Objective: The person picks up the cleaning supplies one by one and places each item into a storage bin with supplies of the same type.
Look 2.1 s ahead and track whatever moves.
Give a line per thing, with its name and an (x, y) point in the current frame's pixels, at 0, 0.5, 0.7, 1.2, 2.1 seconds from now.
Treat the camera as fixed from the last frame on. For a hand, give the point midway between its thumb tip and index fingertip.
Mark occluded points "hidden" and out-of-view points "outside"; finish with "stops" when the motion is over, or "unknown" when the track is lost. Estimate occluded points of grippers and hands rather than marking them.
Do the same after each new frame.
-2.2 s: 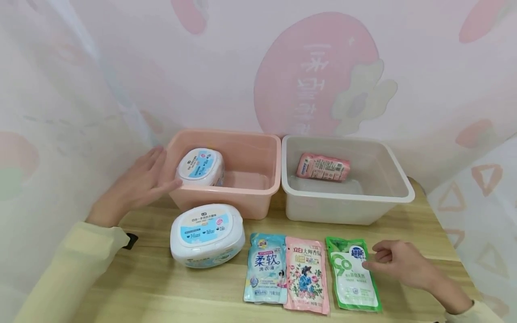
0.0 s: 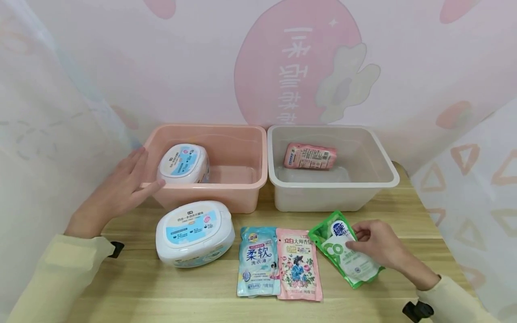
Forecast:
green and white detergent pouch: (346, 249) (350, 238) (356, 230) (370, 189) (343, 128)
right hand: (336, 240) (341, 232) (349, 225) (362, 186) (331, 122)

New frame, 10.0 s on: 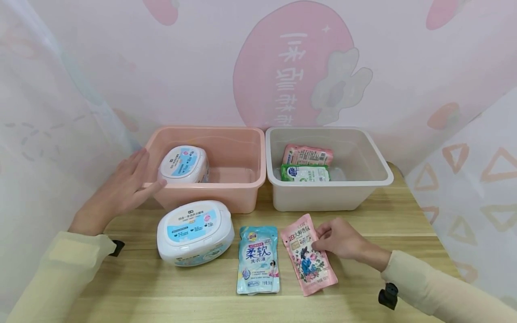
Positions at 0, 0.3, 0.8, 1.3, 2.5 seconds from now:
pink floral detergent pouch: (309, 255) (318, 250) (325, 231) (340, 204) (333, 136)
right hand: (303, 244) (309, 241) (320, 227) (335, 202) (328, 132)

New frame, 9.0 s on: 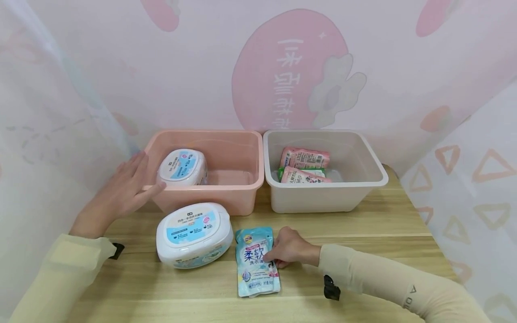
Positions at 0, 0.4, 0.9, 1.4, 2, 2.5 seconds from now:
light blue detergent pouch: (257, 261) (256, 261) (261, 261) (279, 252) (299, 230) (321, 198)
right hand: (259, 259) (259, 259) (261, 252) (274, 244) (293, 225) (318, 194)

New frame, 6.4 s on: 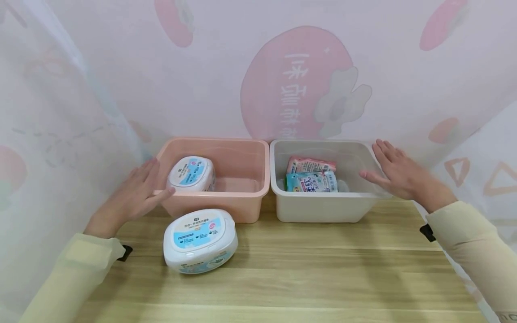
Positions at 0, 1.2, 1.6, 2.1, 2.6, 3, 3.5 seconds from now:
right hand: (356, 159) (355, 174) (355, 174) unknown

